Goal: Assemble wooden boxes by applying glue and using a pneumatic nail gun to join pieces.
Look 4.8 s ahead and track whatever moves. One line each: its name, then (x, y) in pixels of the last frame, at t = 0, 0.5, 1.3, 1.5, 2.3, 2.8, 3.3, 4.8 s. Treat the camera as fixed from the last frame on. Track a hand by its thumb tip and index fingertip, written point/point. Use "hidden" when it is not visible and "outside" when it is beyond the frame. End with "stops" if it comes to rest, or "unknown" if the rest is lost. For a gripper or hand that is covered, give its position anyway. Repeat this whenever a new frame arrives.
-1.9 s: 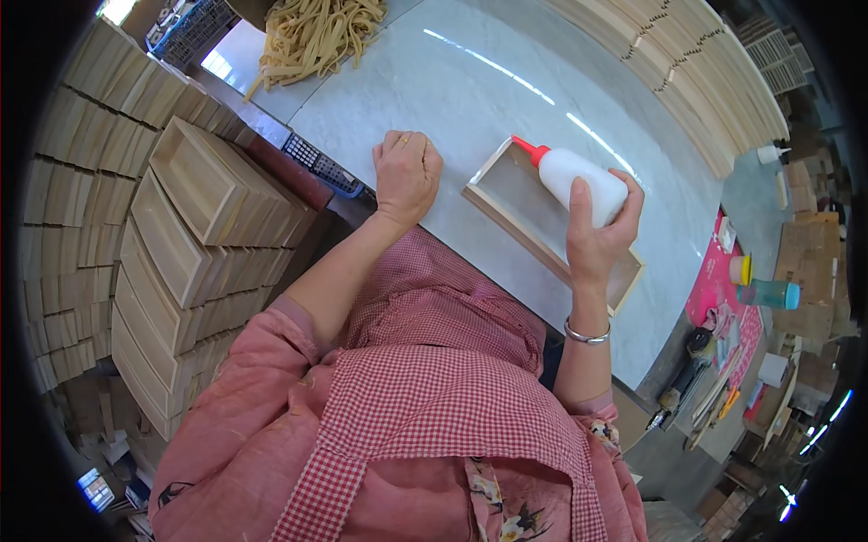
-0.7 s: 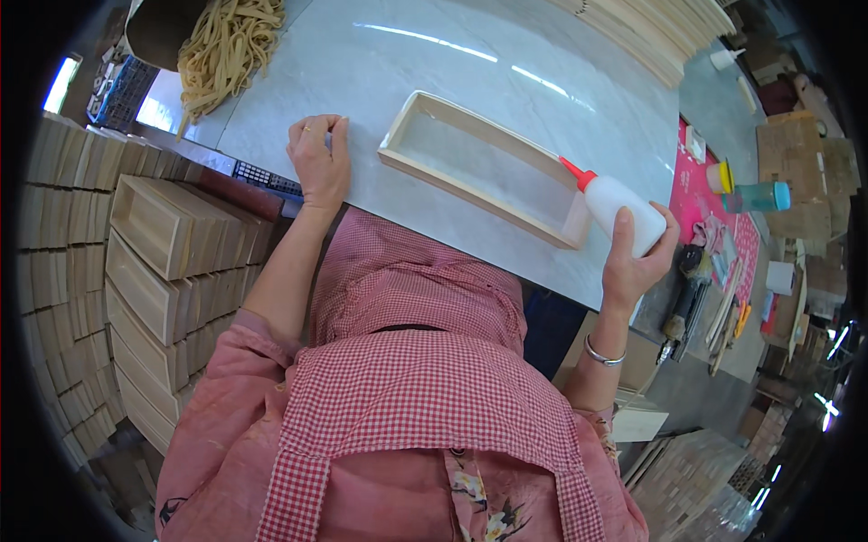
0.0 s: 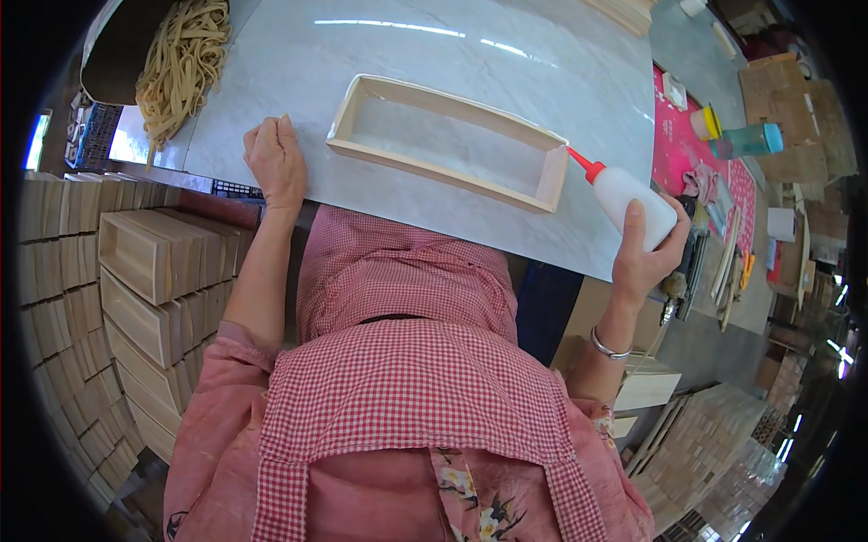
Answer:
white glue bottle with red nozzle: (629, 205) (626, 260) (424, 158) (453, 170) (597, 250) (622, 255) (654, 197) (680, 139)
left hand: (288, 122)/(287, 130) (288, 118)/(287, 132) (312, 122)/(306, 132) (313, 123)/(306, 130) (289, 121)/(289, 136) (285, 122)/(285, 133) (280, 127)/(281, 138) (272, 123)/(276, 143)
right hand: (634, 205)/(662, 198) (637, 260)/(662, 244) (424, 162)/(461, 123) (456, 174)/(494, 137) (602, 253)/(631, 233) (626, 256)/(654, 243) (658, 200)/(675, 200) (641, 371)/(634, 393)

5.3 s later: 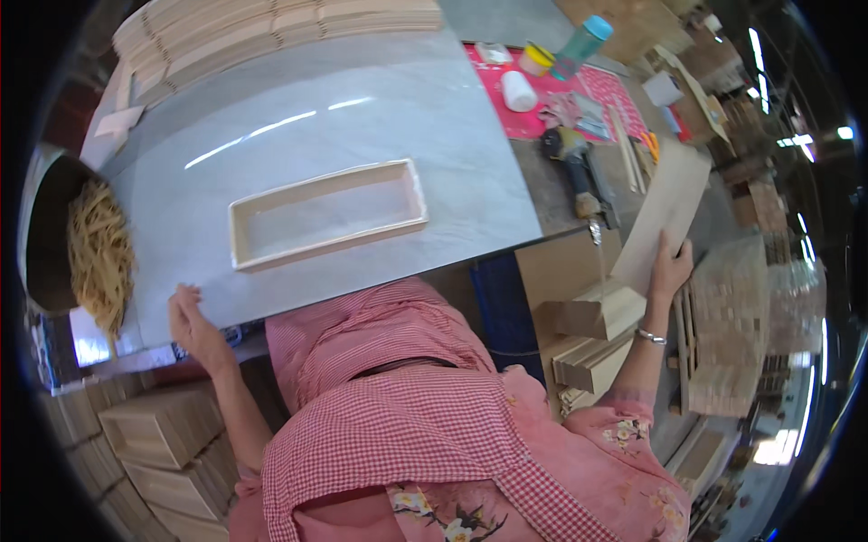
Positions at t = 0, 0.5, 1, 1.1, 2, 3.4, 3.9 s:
rectangular wooden box frame: (327, 213) (327, 213) (327, 213) (327, 213) (327, 213) (338, 234) (352, 215)
thin wooden panel with a knot: (663, 217) (304, 248) (295, 230) (305, 206) (308, 215) (331, 200) (349, 188)
left hand: (183, 295)/(198, 298) (235, 300)/(247, 280) (224, 259)/(237, 242) (221, 251)/(232, 235) (245, 271)/(239, 263) (250, 279)/(241, 275) (323, 237)/(298, 215)
right hand: (659, 236)/(666, 242) (365, 259)/(340, 243) (398, 239)/(366, 177) (404, 232)/(377, 165) (400, 226)/(367, 172) (439, 198)/(442, 200) (459, 178)/(454, 166)

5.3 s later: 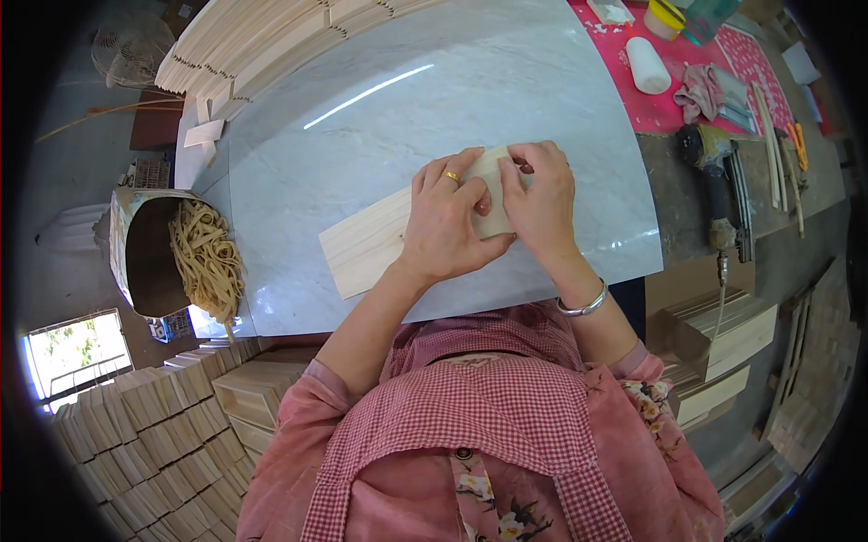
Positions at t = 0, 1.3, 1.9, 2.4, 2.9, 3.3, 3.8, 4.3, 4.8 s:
rectangular wooden box frame: (407, 240) (424, 237) (424, 235) (428, 230) (427, 234) (426, 233) (426, 231) (420, 229) (415, 232)
yellow pneumatic nail gun: (713, 176) (713, 176) (724, 152) (630, 245) (612, 246) (596, 210) (589, 206) (562, 147) (562, 140)
left hand: (502, 234)/(479, 215) (509, 229)/(481, 214) (517, 218)/(492, 203) (524, 210)/(502, 176) (524, 211)/(503, 175) (523, 215)/(502, 179) (525, 218)/(503, 179) (526, 218)/(497, 177) (517, 234)/(486, 181)
right hand: (508, 167)/(512, 160) (551, 225)/(551, 216) (721, 180)/(733, 172) (627, 272)/(641, 268) (606, 271)/(620, 270) (592, 237)/(609, 240) (588, 234)/(604, 237) (567, 179)/(593, 180) (569, 174)/(593, 172)

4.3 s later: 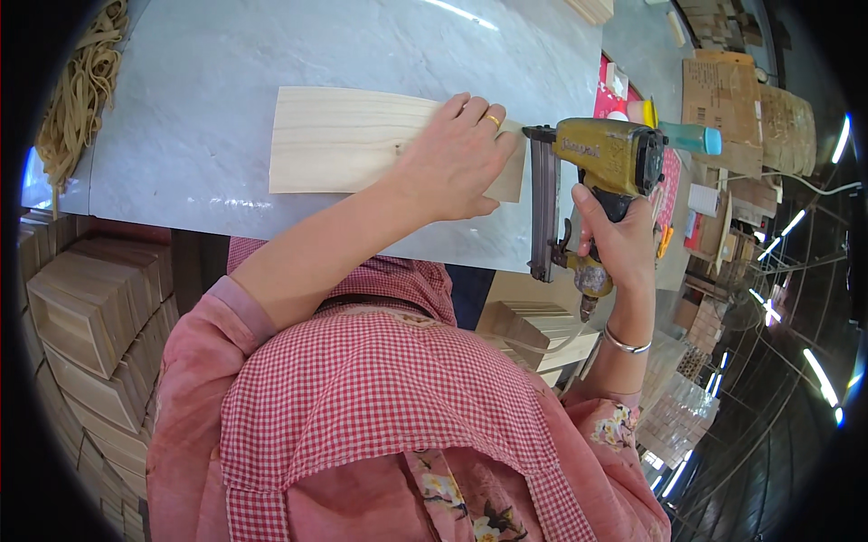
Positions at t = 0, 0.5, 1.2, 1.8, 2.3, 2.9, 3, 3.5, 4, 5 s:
rectangular wooden box frame: (395, 146) (391, 147) (442, 146) (438, 146) (409, 155) (397, 145) (401, 145) (356, 135) (356, 135) (401, 130)
thin wooden panel with a knot: (395, 142) (392, 141) (450, 132) (448, 132) (438, 131) (433, 127) (437, 127) (394, 102) (394, 102) (431, 126)
yellow pneumatic nail gun: (599, 173) (601, 169) (569, 225) (561, 222) (478, 237) (456, 239) (460, 236) (441, 177) (451, 150) (564, 99)
left hand: (490, 189)/(493, 143) (475, 199)/(483, 140) (368, 159)/(373, 118) (370, 161)/(370, 122) (357, 174)/(352, 127) (364, 175)/(358, 117) (363, 178)/(361, 107) (289, 184)/(257, 106) (283, 187)/(245, 119) (342, 180)/(331, 126)
right hand: (578, 191)/(583, 200) (578, 188)/(583, 194) (550, 241)/(559, 231) (540, 240)/(552, 237) (467, 264)/(484, 247) (444, 266)/(463, 252) (443, 260)/(463, 246) (433, 211)/(457, 201) (443, 193)/(472, 174) (545, 135)/(562, 133)

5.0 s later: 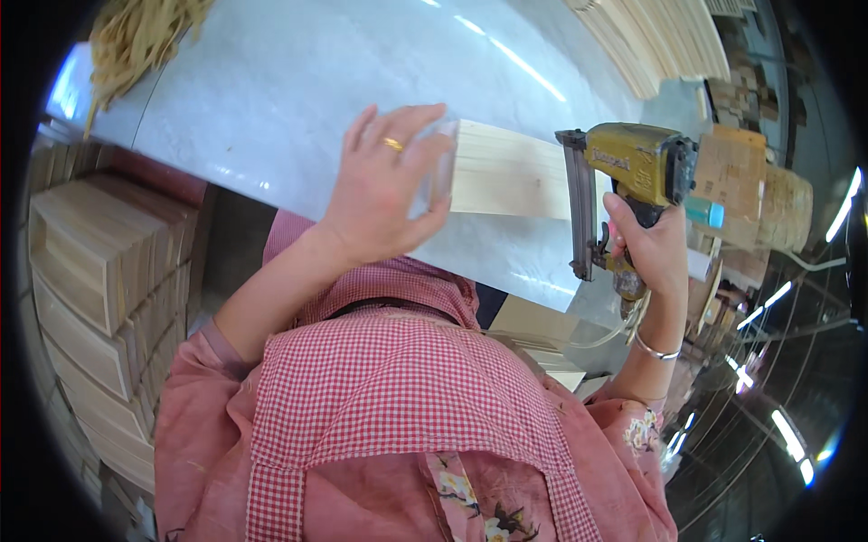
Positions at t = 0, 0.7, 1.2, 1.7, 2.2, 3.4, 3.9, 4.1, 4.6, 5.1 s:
rectangular wooden box frame: (522, 173) (524, 175) (529, 177) (543, 170) (425, 94) hidden (161, 513) (156, 497) (139, 475) hidden
thin wooden panel with a knot: (529, 172) (530, 178) (531, 180) (535, 146) (412, 93) hidden (161, 517) (156, 500) hidden hidden
yellow pneumatic nail gun: (632, 179) (631, 185) (633, 173) (640, 260) (615, 263) hidden hidden hidden (623, 286) (623, 286)
left hand: (433, 195)/(444, 146) (507, 206)/(519, 172) (508, 202)/(520, 168) (518, 181)/(524, 130) (359, 159)/(355, 104) (191, 540)/outside (188, 504)/(182, 503) (184, 492)/(177, 490) (179, 482)/(161, 478) (123, 394)/(113, 402)
right hand: (609, 200)/(617, 199) (606, 208)/(610, 205) (610, 203)/(616, 202) (620, 280)/(633, 268) (603, 275)/(619, 271) (482, 170)/(488, 150) (484, 147)/(493, 136) (491, 139)/(499, 125) (490, 186)/(498, 166) (463, 211)/(474, 190)

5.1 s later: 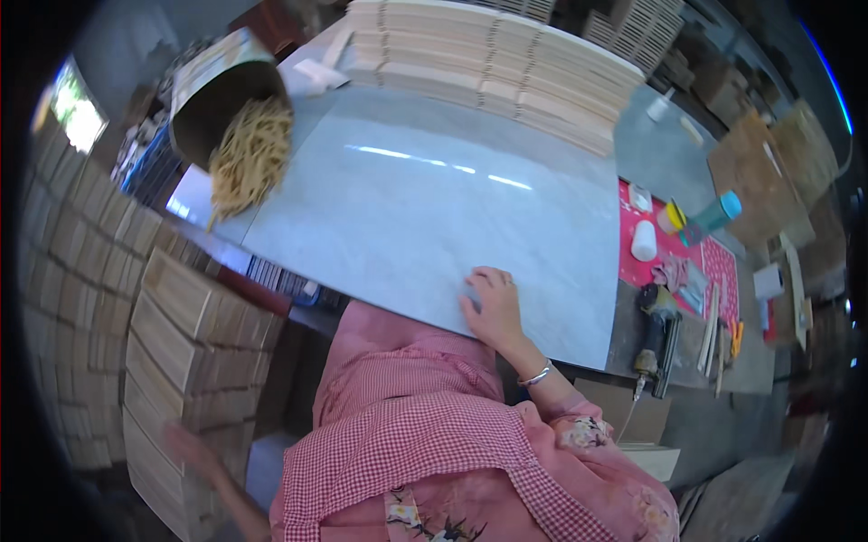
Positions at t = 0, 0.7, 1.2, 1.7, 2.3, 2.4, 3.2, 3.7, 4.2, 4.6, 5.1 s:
yellow pneumatic nail gun: (656, 325) (656, 325) (656, 325) (656, 325) (656, 325) (656, 325) (656, 325) (656, 325) (651, 329) (663, 321) (669, 305)
bunch of long grooved wooden strips: (475, 98) (475, 98) (475, 98) (475, 98) (475, 98) (483, 105) (483, 140) (454, 224) (453, 216) (482, 202) (483, 211)
left hand: (181, 428)/(167, 426) (247, 380)/(250, 392) (278, 361)/(279, 370) (299, 312)/(297, 318) (309, 326)/(306, 330) (310, 316)/(307, 319) (442, 105)/(439, 120) (419, 205)/(418, 217) (419, 196)/(420, 206) (451, 193)/(448, 203) (387, 181)/(402, 154)
right hand: (470, 295)/(473, 277) (589, 176)/(598, 175) (604, 141)/(610, 161) (610, 144)/(608, 166) (606, 143)/(610, 162) (606, 141)/(610, 160) (609, 202)/(606, 219) (621, 270)/(623, 275) (637, 351)/(655, 339) (645, 345)/(665, 334) (583, 245)/(586, 210)

